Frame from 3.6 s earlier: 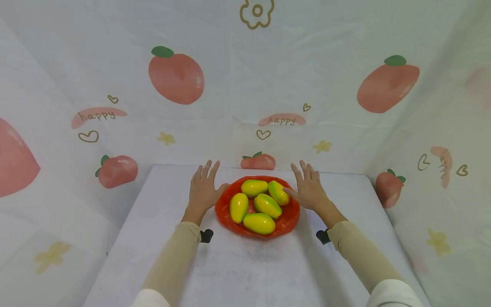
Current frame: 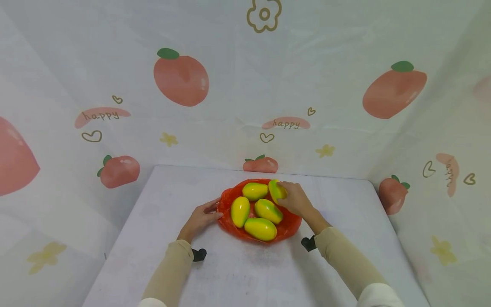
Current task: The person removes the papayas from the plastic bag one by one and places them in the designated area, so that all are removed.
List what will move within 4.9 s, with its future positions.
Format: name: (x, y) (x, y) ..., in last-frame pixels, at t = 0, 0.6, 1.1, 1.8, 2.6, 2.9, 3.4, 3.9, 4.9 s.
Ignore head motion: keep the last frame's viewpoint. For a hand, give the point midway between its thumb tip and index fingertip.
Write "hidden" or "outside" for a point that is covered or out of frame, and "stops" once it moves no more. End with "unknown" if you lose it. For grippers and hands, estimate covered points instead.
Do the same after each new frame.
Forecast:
yellow-green papaya: (278, 191) (279, 189) (287, 183) (308, 185) (315, 189) stops
right hand: (275, 193) (278, 190) (288, 185) (309, 187) (317, 191) (317, 191) (317, 190) (314, 190) (307, 188)

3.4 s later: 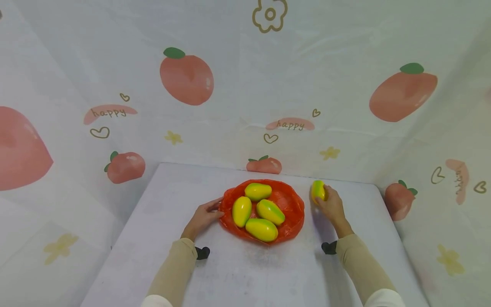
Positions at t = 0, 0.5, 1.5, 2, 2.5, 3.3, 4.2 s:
right hand: (321, 192) (318, 192) (310, 190) (300, 191) (289, 194) (266, 202) (260, 209)

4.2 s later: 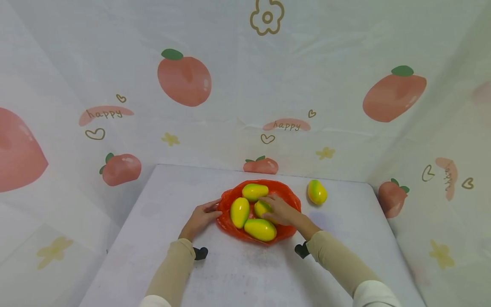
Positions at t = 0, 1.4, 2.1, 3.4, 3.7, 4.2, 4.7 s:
yellow-green papaya: (267, 211) (267, 207) (276, 198) (309, 188) (314, 187) (326, 186) (334, 190)
right hand: (258, 209) (261, 206) (270, 194) (308, 182) (315, 181) (326, 181) (335, 185)

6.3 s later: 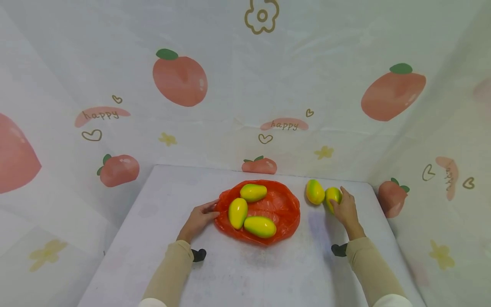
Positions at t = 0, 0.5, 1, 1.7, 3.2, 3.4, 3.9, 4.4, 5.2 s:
right hand: (337, 194) (339, 196) (333, 193) (317, 194) (280, 207) (276, 210) (264, 220) (256, 227) (253, 229)

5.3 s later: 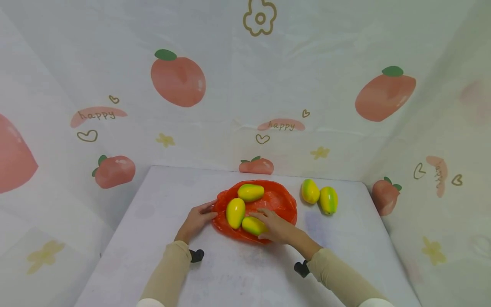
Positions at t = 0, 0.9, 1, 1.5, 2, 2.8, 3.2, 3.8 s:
yellow-green papaya: (257, 226) (259, 222) (259, 220) (266, 212) (278, 207) (302, 202) (307, 203) (308, 211)
right hand: (252, 228) (254, 226) (256, 223) (263, 215) (276, 210) (301, 204) (306, 205) (308, 211)

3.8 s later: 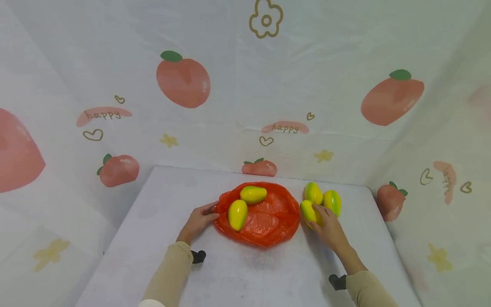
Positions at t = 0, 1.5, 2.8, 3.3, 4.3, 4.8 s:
right hand: (311, 214) (312, 217) (296, 204) (282, 198) unknown

